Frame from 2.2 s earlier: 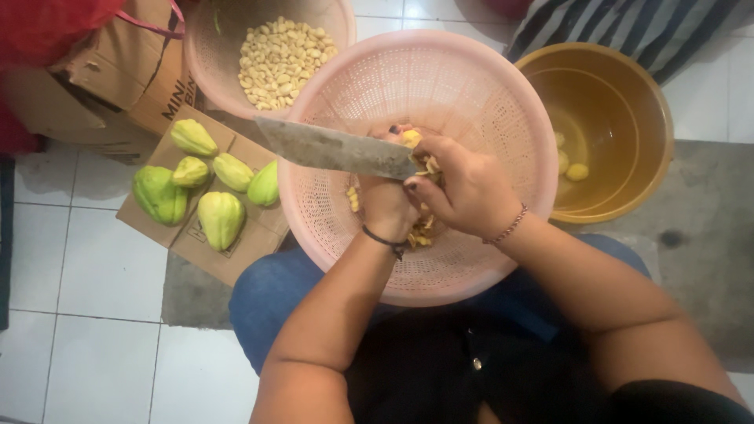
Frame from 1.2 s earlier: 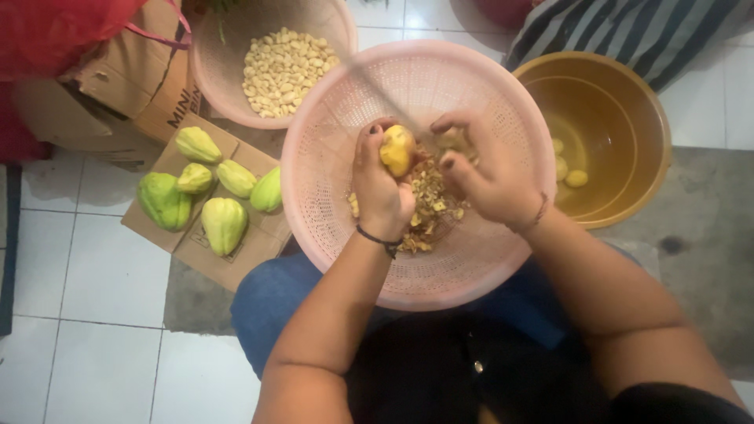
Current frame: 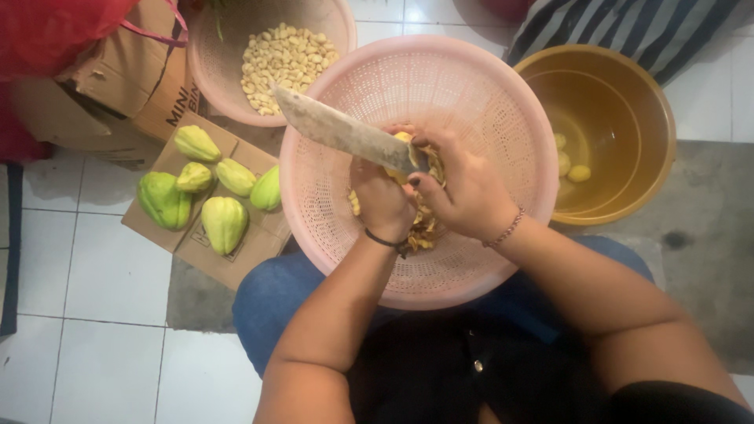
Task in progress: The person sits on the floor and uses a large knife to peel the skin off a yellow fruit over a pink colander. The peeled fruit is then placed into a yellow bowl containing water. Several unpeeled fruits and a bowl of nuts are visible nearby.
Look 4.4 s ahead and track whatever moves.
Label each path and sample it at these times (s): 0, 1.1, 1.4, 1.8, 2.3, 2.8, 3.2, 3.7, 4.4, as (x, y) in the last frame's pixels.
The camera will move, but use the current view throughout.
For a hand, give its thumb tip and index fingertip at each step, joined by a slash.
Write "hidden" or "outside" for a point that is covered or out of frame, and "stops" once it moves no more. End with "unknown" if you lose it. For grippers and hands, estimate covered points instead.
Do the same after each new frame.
large knife with wooden handle: (359, 138) (388, 117) (361, 174) (361, 171) (365, 137) (372, 135) (357, 157) (356, 148) (359, 147)
yellow mostly peeled potato: (399, 151) (388, 150) (394, 151) (397, 151) (399, 138) (388, 131) (386, 130) (390, 132) (395, 135)
left hand: (396, 142)/(404, 134) (355, 126)/(378, 121) (390, 136)/(400, 132) (373, 130)/(408, 136) (384, 130)/(408, 126) (356, 117)/(382, 103) (343, 121)/(374, 108) (356, 126)/(389, 112) (370, 130)/(396, 122)
right hand: (413, 175)/(422, 132) (439, 161)/(437, 125) (429, 198)/(418, 145) (420, 192)/(418, 146) (420, 175)/(417, 139) (427, 167)/(428, 132) (409, 186)/(409, 140) (411, 179)/(416, 138) (412, 181)/(418, 133)

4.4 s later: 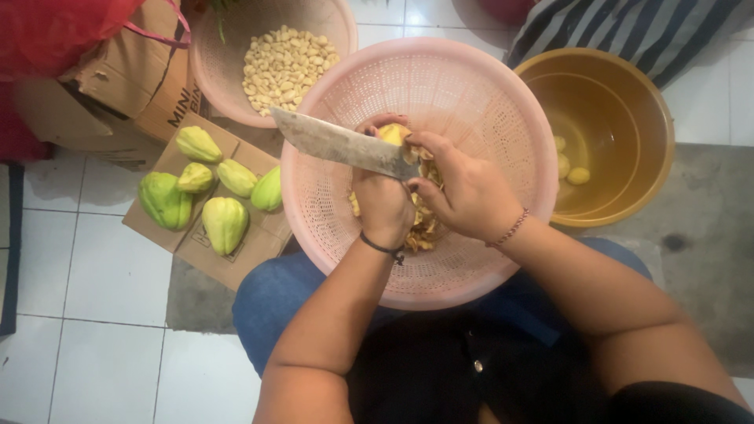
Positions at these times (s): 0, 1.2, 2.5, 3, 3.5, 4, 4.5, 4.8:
large knife with wooden handle: (358, 148) (351, 150) (351, 147) (359, 138) (367, 140) (375, 118) (398, 121) (372, 156)
yellow mostly peeled potato: (395, 137) (399, 143) (392, 137) (399, 146) (394, 140) (405, 163) (401, 140) (385, 145)
left hand: (370, 131)/(396, 123) (379, 138)/(387, 139) (364, 136)/(384, 123) (377, 136)/(392, 127) (374, 126)/(390, 118) (376, 132)/(400, 129) (386, 120)/(399, 119) (337, 123)/(374, 126)
right hand: (411, 182)/(418, 135) (407, 183)/(421, 137) (404, 180)/(413, 139) (414, 174)/(422, 132) (419, 175)/(425, 133) (426, 154)/(434, 118) (456, 161)/(430, 127) (436, 176)/(422, 132)

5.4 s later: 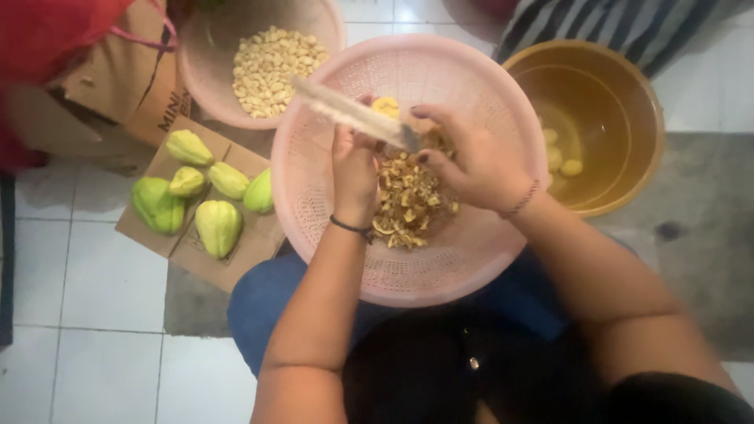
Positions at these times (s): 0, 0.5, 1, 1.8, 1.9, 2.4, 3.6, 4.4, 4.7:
large knife with wooden handle: (368, 120) (363, 109) (449, 144) (440, 188) (440, 188) (440, 188) (440, 188) (391, 214) (371, 224)
yellow mostly peeled potato: (384, 113) (412, 108) (341, 126) (389, 132) (406, 140) (539, 112) hidden hidden hidden
brown-skinned yellow potato: hidden hidden (460, 165) (460, 165) (460, 165) (460, 165) (460, 165) (423, 131) (406, 115)
left hand: (371, 120)/(370, 95) (403, 134)/(401, 107) (324, 129)/(332, 110) (375, 131)/(380, 111) (394, 135)/(394, 117) (437, 171)/(440, 153) (422, 199)/(425, 192) (420, 192)/(425, 164) (396, 135)/(404, 100)
right hand: (427, 153)/(419, 110) (420, 149)/(419, 117) (477, 158)/(487, 143) unknown

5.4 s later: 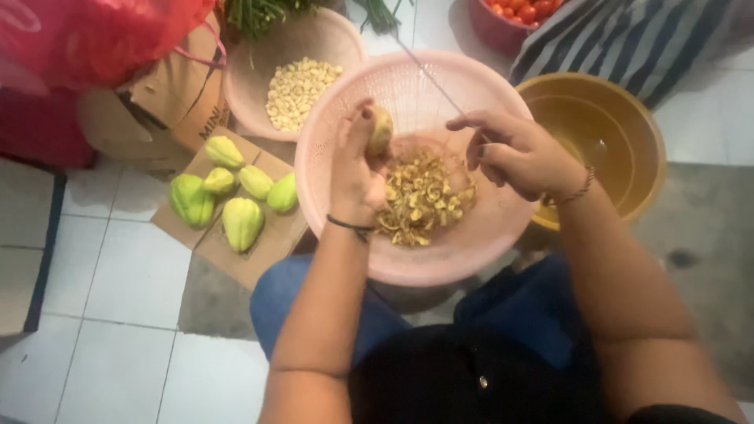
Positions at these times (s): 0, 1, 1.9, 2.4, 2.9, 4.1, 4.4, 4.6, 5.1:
large knife with wooden handle: (432, 81) (352, 176) (351, 177) (347, 170) (345, 166) (384, 132) (378, 132) (388, 155) (351, 179)
brown-skinned yellow potato: (378, 131) (385, 149) (385, 154) (387, 154) (389, 156) (398, 180) (405, 183) (382, 163) (376, 151)
left hand: (364, 114)/(368, 102) (357, 139)/(383, 144) (359, 144)/(372, 148) (363, 147)/(369, 149) (367, 150)/(384, 153) (388, 147)/(411, 147) (393, 150)/(409, 147) (367, 139)/(373, 134) (345, 140)/(365, 145)
right hand: (482, 151)/(456, 124) (405, 201)/(405, 148) (406, 205)/(405, 160) (405, 203)/(412, 151) (404, 200)/(409, 156) (433, 163)/(403, 167) (432, 168)/(401, 166) (453, 172)/(418, 172) (399, 206)/(393, 147)

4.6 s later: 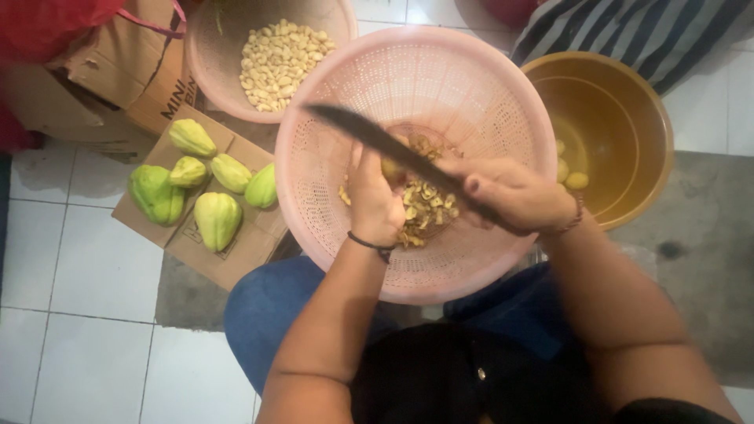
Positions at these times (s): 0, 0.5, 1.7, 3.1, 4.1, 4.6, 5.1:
large knife with wooden handle: (398, 152) (358, 175) (383, 166) (379, 178) (383, 165) (374, 178) (376, 166)
brown-skinned yellow potato: (394, 160) (388, 147) (406, 152) (410, 156) (425, 160) (418, 159) (424, 158)
left hand: (378, 133)/(384, 129) (356, 134)/(376, 140) (381, 133)/(399, 136) (383, 135)/(397, 139) (412, 146)/(416, 143) (407, 138)/(415, 141) (417, 143)/(423, 144)
right hand: (472, 175)/(432, 172) (410, 207)/(409, 144) (445, 200)/(452, 157) (430, 215)/(436, 164) (437, 205)/(446, 163) (431, 210)/(438, 167) (433, 204)/(443, 164)

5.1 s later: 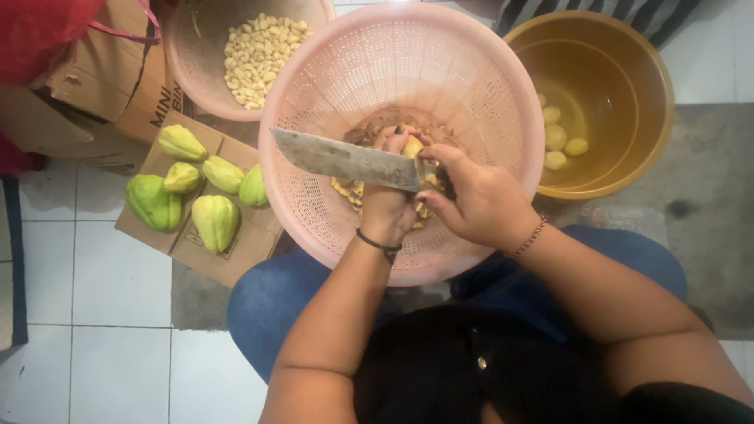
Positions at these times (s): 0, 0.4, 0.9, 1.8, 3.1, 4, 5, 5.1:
large knife with wooden handle: (360, 163) (360, 170) (359, 162) (359, 168) (402, 98) (357, 168) (359, 159) (358, 157)
brown-skinned yellow potato: (411, 148) (409, 152) (414, 153) (407, 159) (397, 164) (396, 151) (405, 156) (404, 154)
left hand: (403, 134)/(410, 134) (389, 132)/(411, 133) (397, 135)/(406, 141) (395, 148)/(396, 150) (374, 141)/(389, 137) (370, 137)/(389, 138) (386, 146)/(396, 144) (383, 146)/(400, 143)
right hand: (423, 196)/(429, 154) (421, 199)/(425, 158) (419, 194)/(429, 154) (414, 202)/(422, 157) (447, 158)/(442, 123) (418, 205)/(416, 155) (417, 201)/(423, 155) (418, 196)/(424, 152)

